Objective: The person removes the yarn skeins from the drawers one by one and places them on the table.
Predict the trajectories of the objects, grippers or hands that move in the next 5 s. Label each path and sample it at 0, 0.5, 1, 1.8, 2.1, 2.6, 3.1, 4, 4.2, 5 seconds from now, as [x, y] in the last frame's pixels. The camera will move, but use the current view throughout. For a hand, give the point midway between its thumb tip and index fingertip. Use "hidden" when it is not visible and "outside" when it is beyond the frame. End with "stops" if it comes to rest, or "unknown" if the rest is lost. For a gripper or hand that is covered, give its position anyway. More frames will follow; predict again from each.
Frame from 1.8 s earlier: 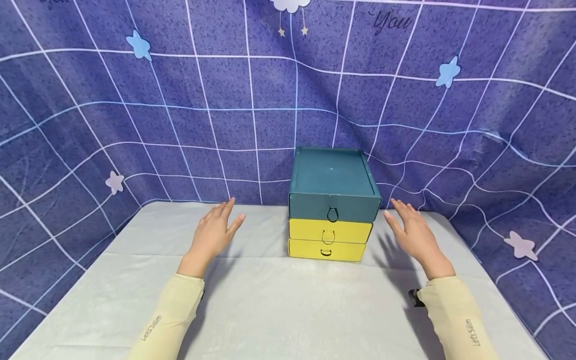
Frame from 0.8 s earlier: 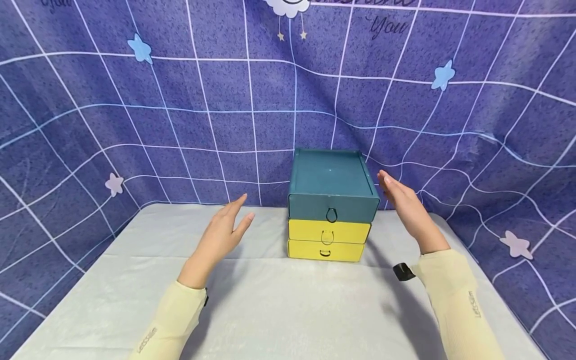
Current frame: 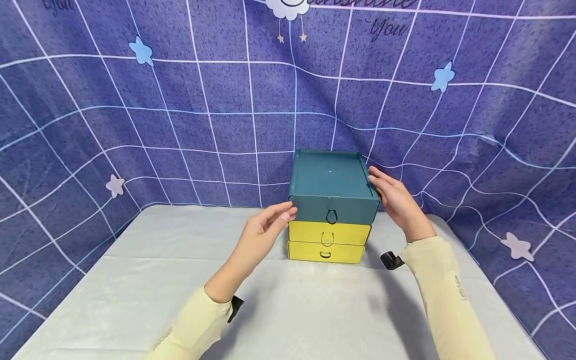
teal drawer with loop handle: [333, 210] [333, 210] [333, 209] [334, 213] [335, 215] [337, 221] [338, 225] [339, 231] stops
smaller red yarn skein: hidden hidden hidden hidden hidden [307, 212] [306, 219] [307, 229] stops
larger red yarn skein: hidden hidden hidden hidden [355, 206] [356, 214] [358, 221] [358, 232] stops
left hand: [285, 210] [309, 228] [327, 222] [328, 228] [331, 234] [333, 245] [335, 255] [334, 267] [328, 274] [309, 220]

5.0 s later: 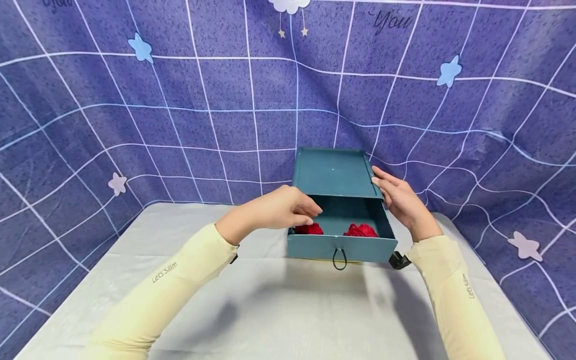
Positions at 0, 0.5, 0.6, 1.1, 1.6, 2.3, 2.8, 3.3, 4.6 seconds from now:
smaller red yarn skein: [310, 229] [313, 228] [313, 228] [312, 227] [314, 225] [312, 213] [300, 198] [277, 181] [274, 241]
left hand: [310, 219] [311, 231] [311, 231] [311, 232] [314, 231] [314, 211] [296, 190] [269, 173] [269, 235]

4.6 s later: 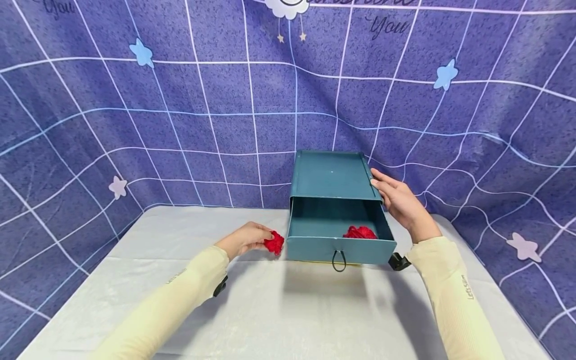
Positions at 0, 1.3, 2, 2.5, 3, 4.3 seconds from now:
left hand: [268, 237] [257, 236] [261, 187] [313, 188] [347, 210] [359, 240]

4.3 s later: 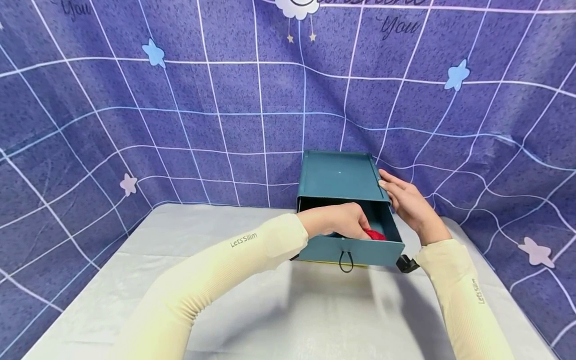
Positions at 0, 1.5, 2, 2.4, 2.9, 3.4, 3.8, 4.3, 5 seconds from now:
larger red yarn skein: [373, 235] [344, 197] [316, 179] [292, 178] [275, 192] [264, 220] [260, 238] [260, 244] [259, 245]
left hand: [366, 241] [339, 195] [307, 178] [282, 176] [266, 191] [256, 219] [254, 236] [253, 243] [251, 242]

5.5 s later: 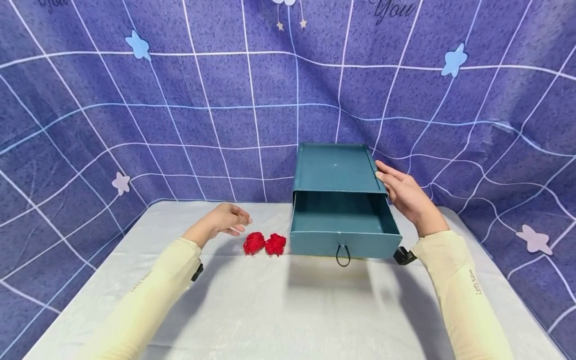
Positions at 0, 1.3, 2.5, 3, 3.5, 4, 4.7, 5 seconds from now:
teal drawer with loop handle: [345, 226] [345, 226] [342, 220] [340, 210] [339, 204] stops
yellow drawer with thin loop handle: hidden hidden hidden [347, 229] [347, 229] [347, 229] [347, 229] [335, 227]
left hand: [244, 220] [314, 251] [339, 248] [339, 232] [337, 220] [336, 217] [321, 236] [329, 236]

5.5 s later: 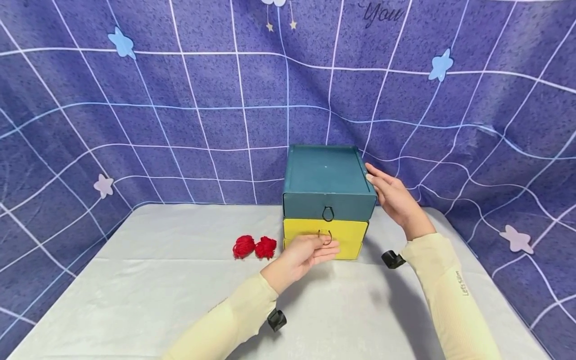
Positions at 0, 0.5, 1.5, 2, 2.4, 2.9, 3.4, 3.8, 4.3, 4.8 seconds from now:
yellow drawer with thin loop handle: [326, 231] [325, 237] [325, 251] [326, 257] [327, 260] stops
small yellow yarn skein: hidden [303, 224] [301, 245] [300, 254] [300, 262] [299, 268] [301, 269] [301, 269] [301, 269] [306, 267]
left hand: [325, 239] [325, 248] [326, 280] [326, 291] [328, 302] [328, 311] [327, 325] [317, 324] [302, 262] [300, 272]

